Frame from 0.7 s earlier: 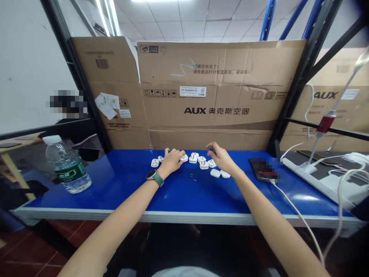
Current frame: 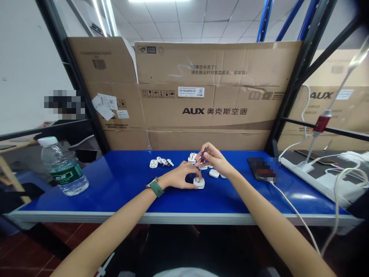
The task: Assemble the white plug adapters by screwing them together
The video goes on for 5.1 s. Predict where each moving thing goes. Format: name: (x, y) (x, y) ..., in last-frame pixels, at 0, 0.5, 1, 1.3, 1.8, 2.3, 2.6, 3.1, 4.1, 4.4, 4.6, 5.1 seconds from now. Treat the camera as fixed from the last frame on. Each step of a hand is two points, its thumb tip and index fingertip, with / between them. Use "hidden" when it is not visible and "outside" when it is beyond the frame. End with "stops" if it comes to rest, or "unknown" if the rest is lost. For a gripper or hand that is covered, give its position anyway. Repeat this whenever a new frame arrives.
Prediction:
small red-handled screwdriver: (200, 161) (198, 167) (197, 168) (198, 168) (199, 168) (198, 167) (197, 167) (199, 167) (198, 166) (202, 159) (203, 157) hidden
left hand: (199, 190)/(201, 181) (199, 191)/(204, 178) (199, 189)/(202, 181) (199, 190)/(202, 182) (198, 189)/(202, 182) (199, 190)/(202, 181) (199, 190)/(202, 182) (199, 189)/(202, 182) (199, 190)/(202, 181) (199, 189)/(202, 177) (199, 175)/(198, 171) (195, 174)/(193, 175)
right hand: (204, 153)/(203, 153) (199, 161)/(198, 160) (196, 161)/(194, 159) (197, 160)/(193, 159) (197, 160)/(192, 155) (197, 161)/(193, 157) (199, 159)/(193, 157) (198, 161)/(194, 157) (198, 159)/(195, 155) (201, 154)/(200, 149) (203, 151)/(203, 147) (205, 151)/(201, 152)

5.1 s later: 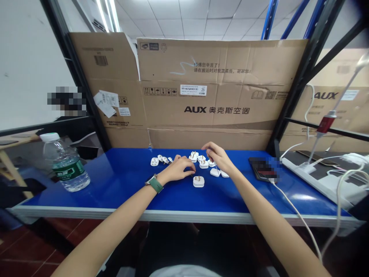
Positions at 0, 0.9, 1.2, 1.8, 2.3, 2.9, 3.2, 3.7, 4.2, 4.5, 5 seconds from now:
white three-pin plug: (198, 182) (198, 182) (199, 183) (199, 160) (196, 160) (189, 159) (186, 162) (181, 164) (175, 161) stops
white three-pin plug: (204, 165) hidden hidden hidden hidden hidden hidden hidden (203, 165) (203, 165) (198, 184)
white plug cover: hidden hidden hidden hidden hidden (202, 165) (203, 172) (207, 173) stops
left hand: (196, 173)/(194, 173) (195, 166)/(195, 170) (195, 163)/(195, 167) (197, 166)/(198, 158) (196, 166)/(197, 155) (191, 164)/(191, 155) (189, 165)/(187, 159) (183, 166)/(182, 163) (177, 163)/(176, 158) (183, 159)/(182, 156) (197, 179)/(194, 173)
right hand: (207, 150)/(202, 150) (201, 185)/(200, 175) (202, 189)/(200, 181) (198, 163)/(199, 156) (194, 166)/(195, 156) (200, 168)/(198, 162) (202, 173)/(198, 170) (207, 176)/(204, 173) (204, 163)/(202, 161) (205, 162)/(203, 164) (196, 182)/(197, 179)

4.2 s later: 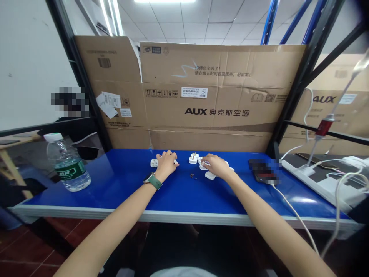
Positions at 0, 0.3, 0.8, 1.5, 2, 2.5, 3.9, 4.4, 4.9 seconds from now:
white three-pin plug: (203, 166) (203, 166) (198, 185) stops
left hand: (177, 164)/(176, 160) (184, 160)/(182, 157) (197, 180)/(194, 174) (200, 191)/(200, 182) stops
right hand: (205, 164)/(202, 162) (205, 164)/(203, 165) (196, 183)/(197, 181) (204, 157)/(201, 157) (202, 158)/(202, 159) (202, 160)/(201, 161) (200, 161)/(193, 159) stops

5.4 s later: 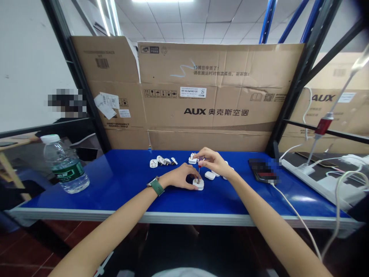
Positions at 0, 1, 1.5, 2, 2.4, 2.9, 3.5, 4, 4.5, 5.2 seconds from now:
white three-pin plug: (198, 184) (198, 184) (198, 184) (198, 184) (198, 184) (198, 172) (196, 166) (195, 166) (195, 163) (195, 160)
left hand: (198, 191)/(201, 182) (199, 191)/(202, 182) (198, 191)/(202, 182) (199, 191)/(202, 183) (199, 191)/(202, 182) (197, 177)/(200, 169) (197, 174)/(198, 165) (197, 177)/(196, 165) (197, 170)/(195, 161) (197, 168)/(194, 159)
right hand: (199, 162)/(195, 159) (199, 163)/(194, 159) (200, 159)/(198, 154) (197, 162)/(197, 159) (199, 158)/(198, 156) (201, 155)/(201, 158) (197, 168)/(199, 166) (199, 170)/(195, 167) (195, 163)/(198, 163) (196, 165)/(195, 157)

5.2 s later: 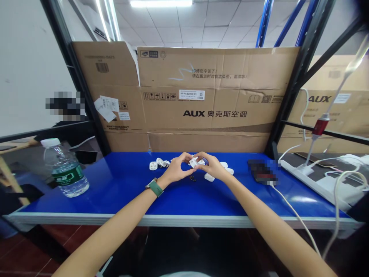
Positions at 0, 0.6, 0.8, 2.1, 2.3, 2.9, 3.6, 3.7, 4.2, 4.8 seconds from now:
white three-pin plug: (194, 162) (184, 163) (181, 167) hidden hidden (171, 164) stops
white three-pin plug: hidden hidden hidden (207, 158) (198, 182) (198, 185) stops
white plug cover: hidden (200, 162) (200, 168) (206, 173) stops
left hand: (196, 170)/(193, 161) (187, 167)/(187, 166) (184, 170)/(184, 168) (185, 161)/(185, 158) (188, 161)/(188, 162) (199, 194)/(199, 181) stops
right hand: (195, 167)/(194, 159) (200, 164)/(200, 160) (201, 170)/(195, 165) (206, 160)/(207, 157) (197, 185)/(199, 178) (209, 149)/(209, 157) (201, 156)/(206, 163) (200, 155)/(204, 162) (195, 162)/(194, 164) (196, 168)/(196, 163)

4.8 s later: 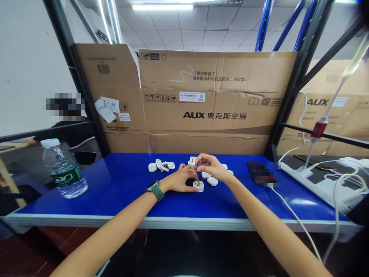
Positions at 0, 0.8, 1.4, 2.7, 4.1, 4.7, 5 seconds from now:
right hand: (196, 170)/(196, 164) (200, 162)/(192, 159) (200, 158)/(196, 160) (199, 163)/(192, 155) (200, 162)/(191, 156) (197, 165)/(191, 158) (199, 163)/(192, 157)

